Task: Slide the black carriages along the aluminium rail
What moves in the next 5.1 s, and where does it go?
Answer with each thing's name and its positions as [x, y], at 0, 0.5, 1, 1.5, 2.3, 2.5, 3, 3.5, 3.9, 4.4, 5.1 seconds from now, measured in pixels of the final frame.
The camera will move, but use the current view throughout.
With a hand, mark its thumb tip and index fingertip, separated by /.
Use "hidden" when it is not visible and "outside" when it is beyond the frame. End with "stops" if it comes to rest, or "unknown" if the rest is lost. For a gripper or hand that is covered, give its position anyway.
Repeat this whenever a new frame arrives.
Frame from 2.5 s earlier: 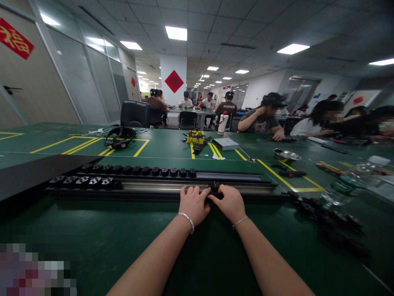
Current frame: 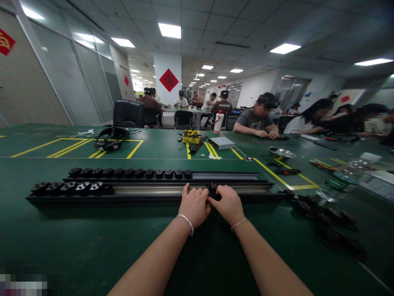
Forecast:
right hand: [209, 196]/[217, 198] [210, 196]/[218, 198] [210, 196]/[219, 198] [210, 196]/[220, 198] [209, 197]/[220, 198] [209, 197]/[220, 197] [209, 197]/[220, 198] [210, 196]/[220, 198] [210, 196]/[220, 197] [214, 197]/[222, 198] [219, 198]/[219, 195]

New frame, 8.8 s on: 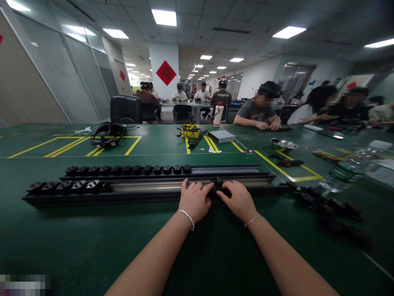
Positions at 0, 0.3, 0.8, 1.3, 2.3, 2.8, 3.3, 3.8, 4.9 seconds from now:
left hand: [209, 198]/[213, 185] [209, 198]/[213, 185] [209, 199]/[213, 185] [209, 200]/[213, 185] [216, 204]/[215, 185] stops

